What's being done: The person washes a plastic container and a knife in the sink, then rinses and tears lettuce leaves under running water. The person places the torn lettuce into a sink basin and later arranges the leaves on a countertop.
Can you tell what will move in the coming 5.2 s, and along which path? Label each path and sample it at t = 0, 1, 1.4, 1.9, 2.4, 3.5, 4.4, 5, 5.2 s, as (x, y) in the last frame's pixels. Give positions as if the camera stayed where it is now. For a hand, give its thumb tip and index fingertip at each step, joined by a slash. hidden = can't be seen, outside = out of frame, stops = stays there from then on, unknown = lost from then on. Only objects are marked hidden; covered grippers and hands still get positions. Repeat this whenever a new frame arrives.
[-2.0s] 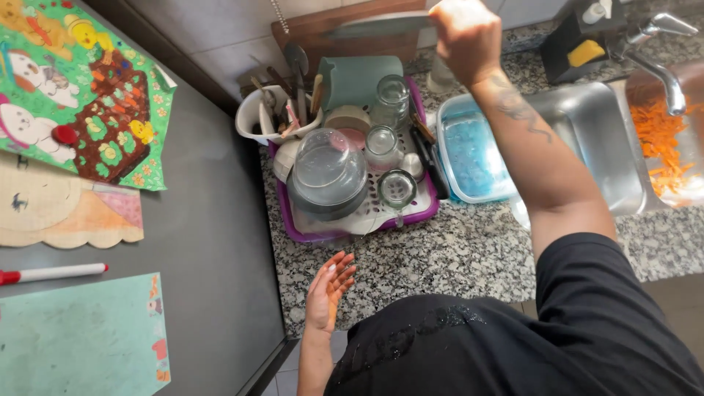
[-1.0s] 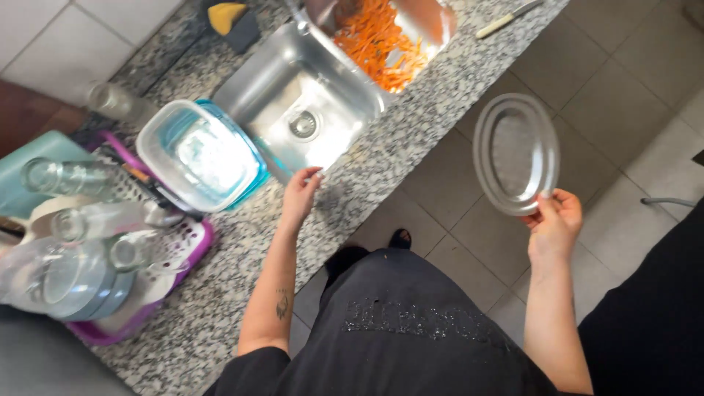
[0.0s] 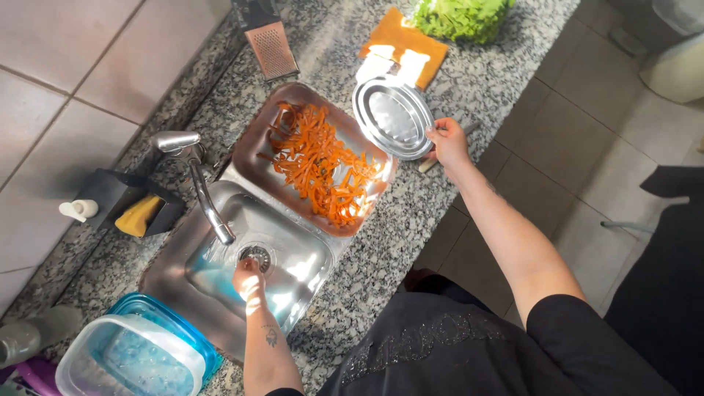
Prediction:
small head of green lettuce: hidden outside (348, 83) (285, 334) (256, 380) outside (254, 359) (232, 353) (245, 350)
clear plastic bag: hidden outside (343, 92) (293, 300) (269, 335) (261, 349) (269, 322) (250, 318) (253, 317)
left hand: (253, 259)/(250, 258) (327, 227)/(324, 227) (328, 132)/(319, 111) (256, 349)/(252, 348) outside outside (231, 382)/(239, 370) (200, 362)/(214, 351) (197, 352)/(215, 344)
right hand: (430, 126)/(433, 126) outside (370, 67)/(357, 73) (293, 297)/(281, 296) (258, 355)/(254, 365) (256, 379)/(262, 378) (259, 369)/(270, 338) (250, 331)/(252, 333) (243, 319)/(246, 323)

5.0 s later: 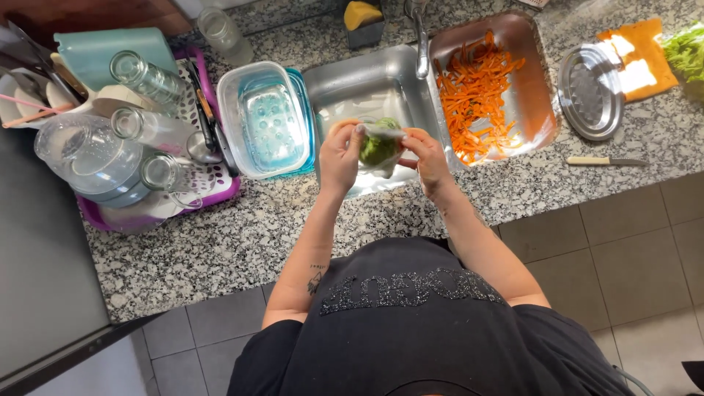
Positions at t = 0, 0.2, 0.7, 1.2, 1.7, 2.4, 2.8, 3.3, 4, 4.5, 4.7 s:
small head of green lettuce: (378, 144) (380, 153) (388, 133) (351, 134) (368, 144) (291, 129) (325, 152) (378, 123) (357, 158) (363, 170) (391, 158)
clear plastic bag: (380, 146) (377, 150) (393, 161) (369, 135) (378, 158) (354, 198) (287, 226) stops
pale lettuce stem end: hidden hidden hidden hidden hidden (340, 148) (363, 182) (396, 168) (462, 121) (507, 89) (525, 76)
left hand: (364, 126)/(369, 132) (359, 122)/(366, 131) (386, 160)/(380, 137) (346, 125)/(359, 120) (350, 126)/(375, 126) (258, 123)/(288, 100) (301, 144)/(319, 128) (359, 162)/(406, 129) (394, 153)/(391, 153) (390, 154)/(384, 145) (414, 142)/(394, 134)
right hand: (402, 140)/(398, 145) (397, 131)/(396, 136) (412, 127)/(409, 132) (402, 134)/(404, 127) (394, 146)/(401, 132) (382, 210)/(378, 203) (368, 176)/(355, 162) (394, 156)/(393, 163) (406, 163)/(411, 161) (499, 114)/(495, 110) (501, 114)/(509, 70)

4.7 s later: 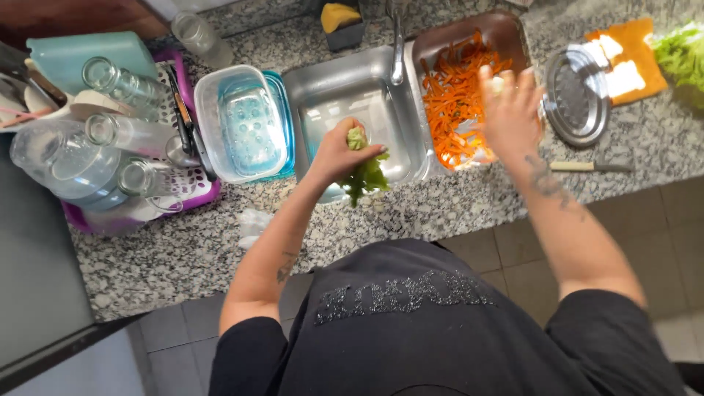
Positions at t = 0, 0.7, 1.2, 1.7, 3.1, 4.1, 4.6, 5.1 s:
small head of green lettuce: (361, 167) (399, 148) (395, 163) (389, 164) (373, 144) (363, 135) (349, 132) (365, 132)
left hand: (383, 152)/(364, 143) (411, 153)/(385, 115) (401, 151)/(392, 119) (382, 140)/(392, 134) (346, 137)/(354, 129) (377, 135)/(359, 124) (357, 131)/(338, 125) (371, 131)/(356, 124)
right hand: (475, 122)/(482, 78) (406, 158)/(407, 121) (391, 130)/(386, 126) (412, 102)/(407, 100) (416, 117)/(396, 116) (394, 146)/(397, 139) (406, 146)/(407, 146) (401, 150)/(404, 129)

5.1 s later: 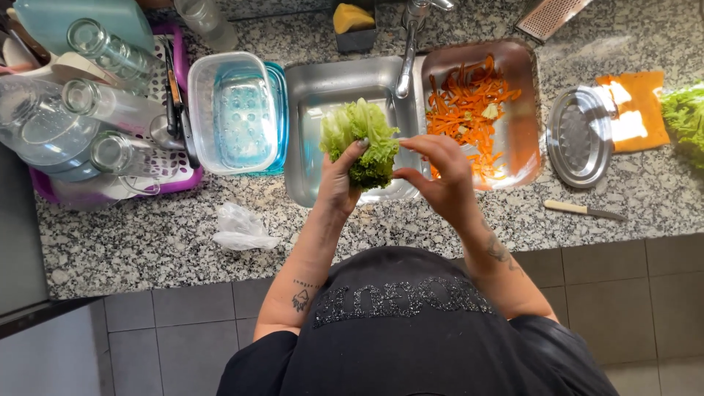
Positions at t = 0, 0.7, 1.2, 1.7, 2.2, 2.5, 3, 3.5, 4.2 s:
small head of green lettuce: (361, 142) (359, 148) (353, 144) (353, 149) (359, 147) (359, 150) (356, 152) (357, 152) (366, 155)
left hand: (367, 142)/(353, 132) (385, 151)/(358, 136) (377, 144)/(347, 133) (374, 159)/(352, 136) (388, 168)/(341, 128) (369, 160)/(341, 136) (384, 161)/(335, 129) (378, 164)/(340, 132) (377, 160)/(356, 136)
right hand: (395, 168)/(402, 146) (390, 156)/(390, 158) (396, 179)/(397, 177) (476, 152)/(486, 142) (379, 147)/(389, 135) (406, 134)/(406, 134) (389, 149)/(386, 135) (432, 124)/(433, 122) (383, 157)/(388, 135)

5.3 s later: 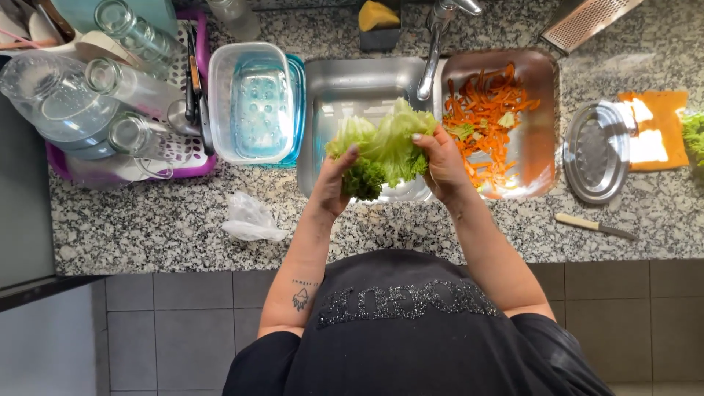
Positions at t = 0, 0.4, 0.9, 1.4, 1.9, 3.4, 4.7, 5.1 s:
small head of green lettuce: (372, 156) (346, 157) (375, 154) (376, 153) (377, 156) (385, 157) (372, 155) (376, 157)
loose green lettuce leaves: (405, 137) (431, 139) (409, 132) (384, 124) stops
left hand: (358, 150)/(357, 141) (338, 141)/(353, 139) (365, 145)/(367, 126) (358, 141)/(360, 127) (355, 142)/(370, 122) (402, 152)/(392, 148) (380, 159)/(358, 116) (386, 152)/(359, 128)
right hand: (415, 139)/(416, 125) (439, 129)/(434, 119) (381, 154)/(394, 128) (415, 131)/(417, 117) (398, 140)/(405, 125) (422, 138)/(424, 138) (386, 164)/(388, 146) (391, 174)/(393, 139)

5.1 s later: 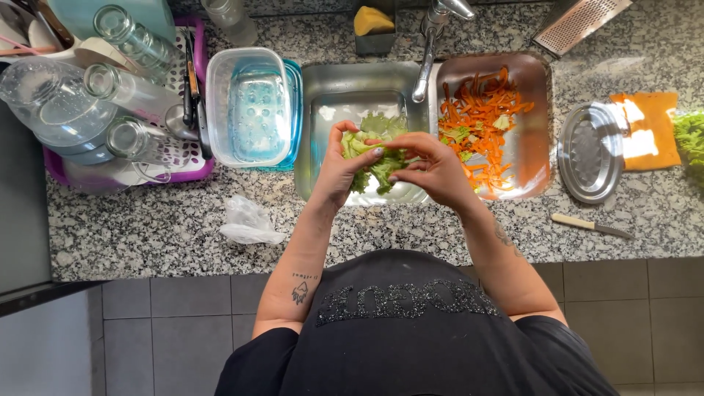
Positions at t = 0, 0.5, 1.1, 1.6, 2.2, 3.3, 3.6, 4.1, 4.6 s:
small head of green lettuce: (372, 160) (378, 163) (386, 159) (364, 147) (364, 153) (396, 163) (363, 144) (373, 156) (375, 158)
left hand: (381, 154)/(355, 132) (392, 166)/(363, 139) (404, 164)/(375, 134) (372, 139)/(338, 122) (384, 165)/(349, 133) (414, 174)/(391, 138) (375, 158)/(351, 118) (376, 149)/(370, 120) (386, 155)/(377, 129)
right hand: (387, 176)/(388, 141) (395, 164)/(402, 155) (424, 155)/(433, 150) (413, 167)/(430, 121) (397, 166)/(389, 142) (444, 167)/(447, 164) (480, 154)/(493, 120) (398, 164)/(398, 144) (408, 163)/(408, 161)

